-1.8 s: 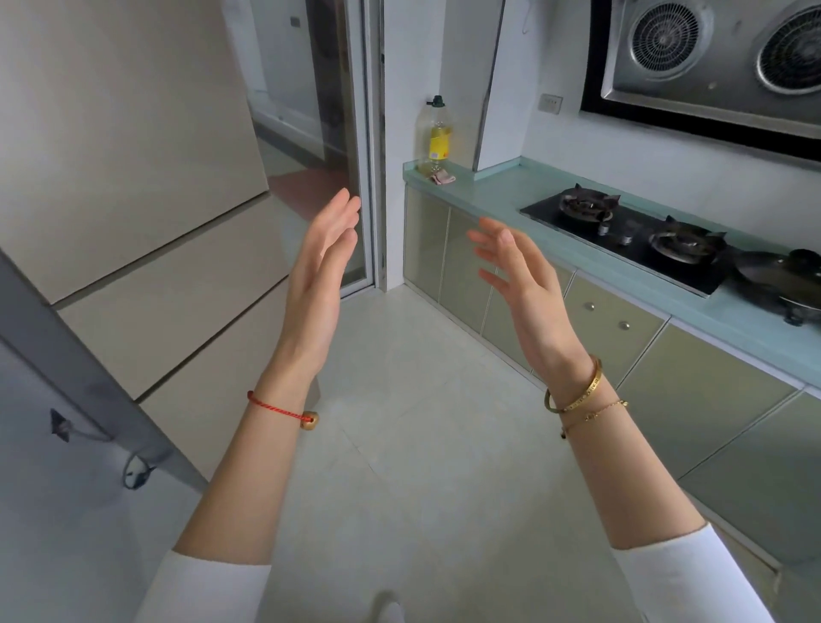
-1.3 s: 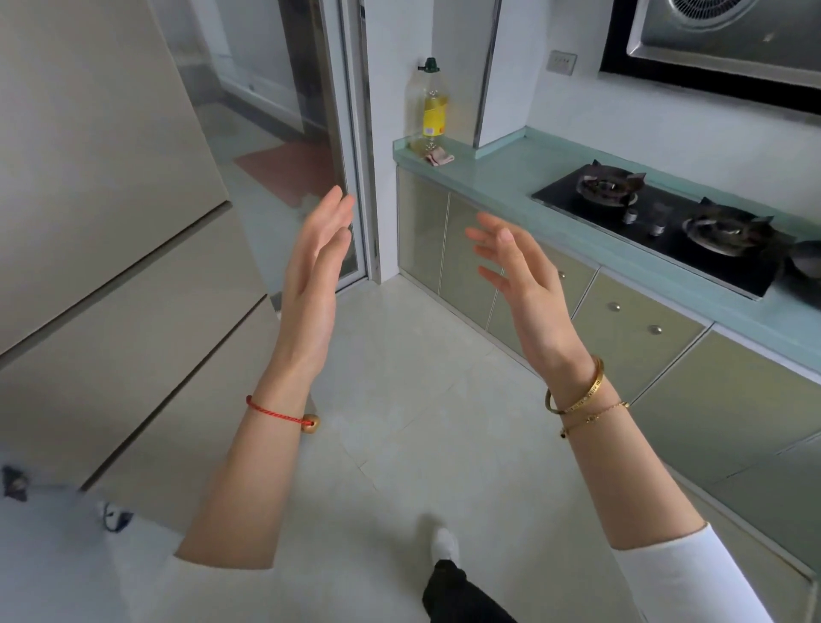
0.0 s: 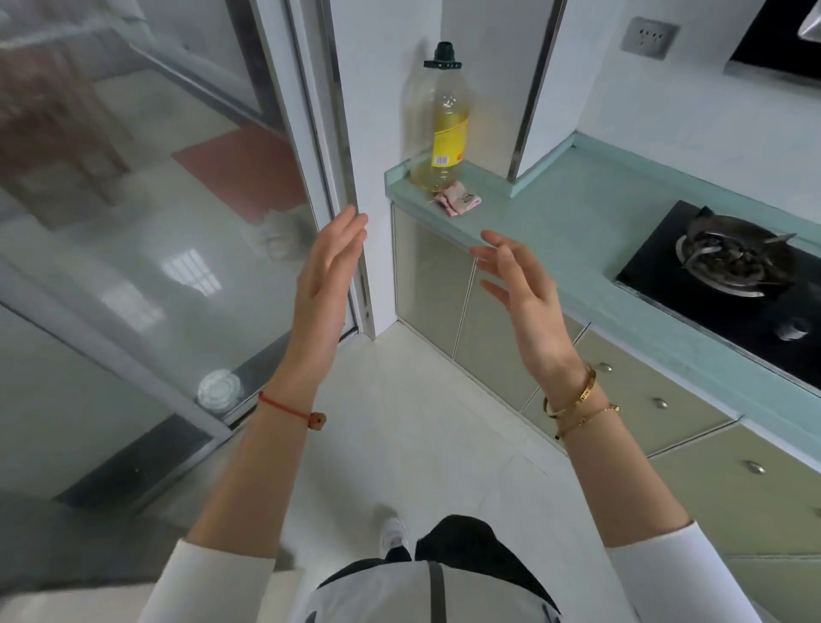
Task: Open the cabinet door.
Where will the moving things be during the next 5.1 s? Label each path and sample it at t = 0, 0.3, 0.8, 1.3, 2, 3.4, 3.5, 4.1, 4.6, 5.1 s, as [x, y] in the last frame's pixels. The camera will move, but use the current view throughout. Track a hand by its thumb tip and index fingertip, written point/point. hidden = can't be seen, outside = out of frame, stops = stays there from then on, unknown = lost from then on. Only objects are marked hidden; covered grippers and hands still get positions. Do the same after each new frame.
olive-green cabinet door: [430, 283] [430, 283] [430, 283] [430, 283] [430, 283] [392, 293] [383, 296] [362, 289] [357, 282] [368, 273]
left hand: [364, 236]/[365, 204] [377, 185]/[378, 166] [393, 150]/[397, 142] [404, 185]/[410, 178] [448, 252]/[451, 252] [374, 270]/[383, 261] [365, 270]/[371, 261] [333, 278]/[318, 262] [326, 274]/[308, 256] [365, 277]/[367, 265]
right hand: [502, 251]/[482, 239] [477, 193]/[464, 186] [473, 151]/[465, 147] [455, 187]/[454, 181] [466, 279]/[467, 271] [387, 278]/[386, 265] [375, 277]/[372, 266] [322, 263]/[318, 252] [315, 259]/[308, 242] [371, 266]/[371, 252]

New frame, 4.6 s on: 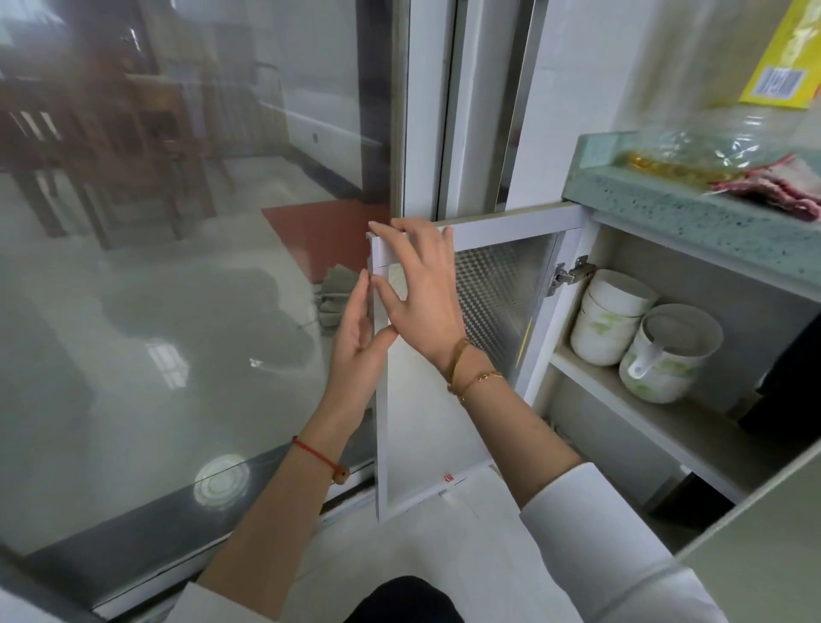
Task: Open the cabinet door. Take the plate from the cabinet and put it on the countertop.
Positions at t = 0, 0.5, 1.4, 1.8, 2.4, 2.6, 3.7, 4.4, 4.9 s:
olive-green cabinet door: [455, 370] [399, 405] stops
olive-green cabinet door: [767, 552] [767, 552] [767, 552] outside outside outside outside stops
left hand: [397, 321]/[366, 268] [506, 351]/[520, 317] outside outside outside unknown
right hand: [380, 274]/[376, 226] [538, 319]/[548, 278] outside outside unknown

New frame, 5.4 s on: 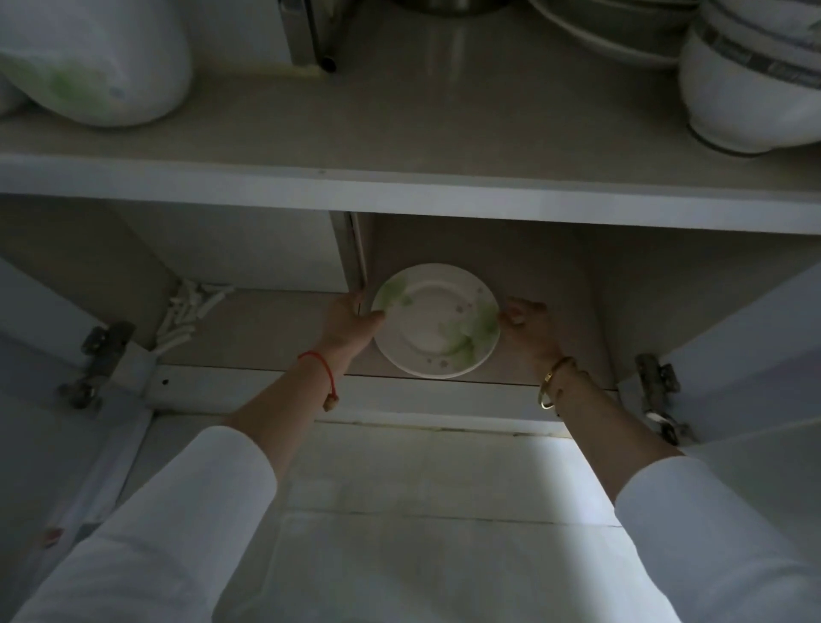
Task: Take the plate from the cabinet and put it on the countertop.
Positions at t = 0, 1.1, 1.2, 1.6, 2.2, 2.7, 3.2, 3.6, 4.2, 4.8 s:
white plate with green leaf pattern: [436, 320] [434, 324] [435, 331] [436, 362] hidden hidden hidden hidden hidden hidden
left hand: [381, 317]/[378, 298] [371, 337]/[378, 303] [366, 343]/[374, 307] [336, 395]/[356, 331] unknown
right hand: [500, 320]/[499, 321] [498, 338]/[503, 325] [501, 341]/[504, 324] [529, 373]/[528, 334] unknown

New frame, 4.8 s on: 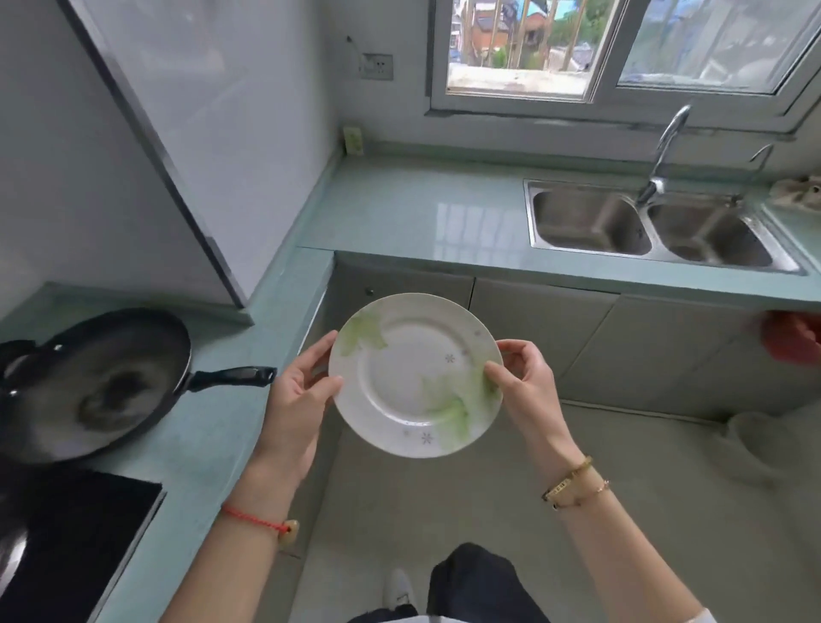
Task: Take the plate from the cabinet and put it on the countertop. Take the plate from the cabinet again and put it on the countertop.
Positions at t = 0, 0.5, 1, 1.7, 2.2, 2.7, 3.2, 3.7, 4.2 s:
white plate with green leaf pattern: [416, 375] [413, 217] [400, 153] [384, 164] [386, 171] stops
left hand: [340, 384]/[338, 336] [365, 220]/[365, 195] [366, 160]/[362, 146] [360, 168]/[357, 155] [360, 173]/[362, 162] [362, 174]/[362, 163] [359, 139]/[354, 131] [364, 140]/[353, 131] [382, 239]/[356, 233]
right hand: [489, 364]/[491, 349] [458, 213]/[460, 203] [433, 151]/[433, 142] [413, 170]/[413, 164] [412, 177]/[413, 171] [413, 174]/[415, 171] [407, 138]/[408, 140] [406, 132]/[400, 133] [395, 194]/[382, 198]

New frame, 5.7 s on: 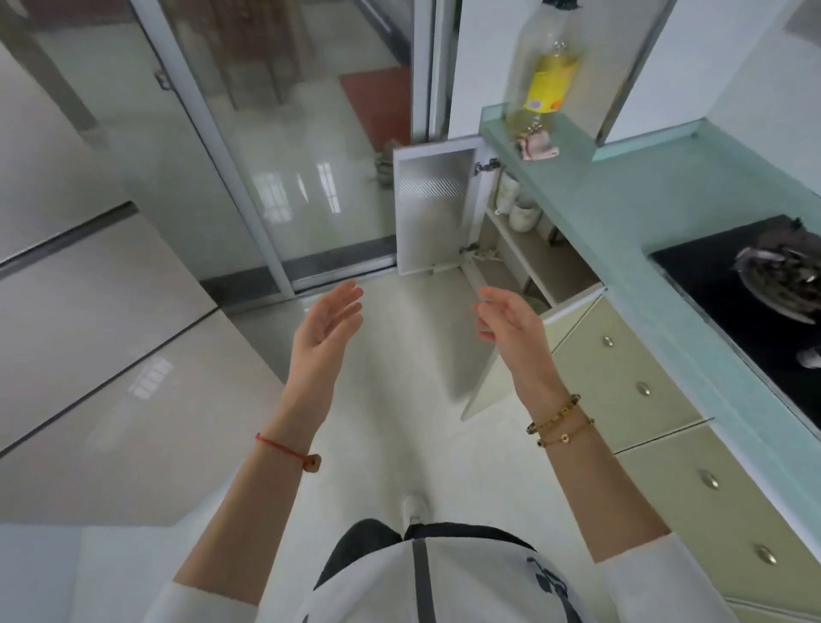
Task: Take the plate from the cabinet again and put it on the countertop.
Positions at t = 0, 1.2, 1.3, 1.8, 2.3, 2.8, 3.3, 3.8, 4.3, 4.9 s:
white plate with green leaf pattern: hidden [525, 299] [525, 299] [525, 299] [525, 299] [527, 311] [528, 313] [518, 311] [488, 289] [490, 206]
left hand: [358, 318]/[358, 284] [464, 164]/[474, 153] [473, 165]/[482, 154] [491, 237]/[499, 234] [511, 289]/[516, 285] [518, 301]/[521, 299] [512, 302]/[521, 303] [507, 295]/[511, 293] [475, 274]/[480, 271] [472, 195]/[480, 186]
right hand: [482, 308]/[477, 293] [506, 197]/[510, 199] [514, 201]/[518, 204] [515, 261]/[519, 265] [524, 314]/[530, 316] [535, 329]/[539, 330] [534, 330]/[542, 331] [526, 330]/[534, 332] [498, 309]/[507, 311] [504, 236]/[514, 232]

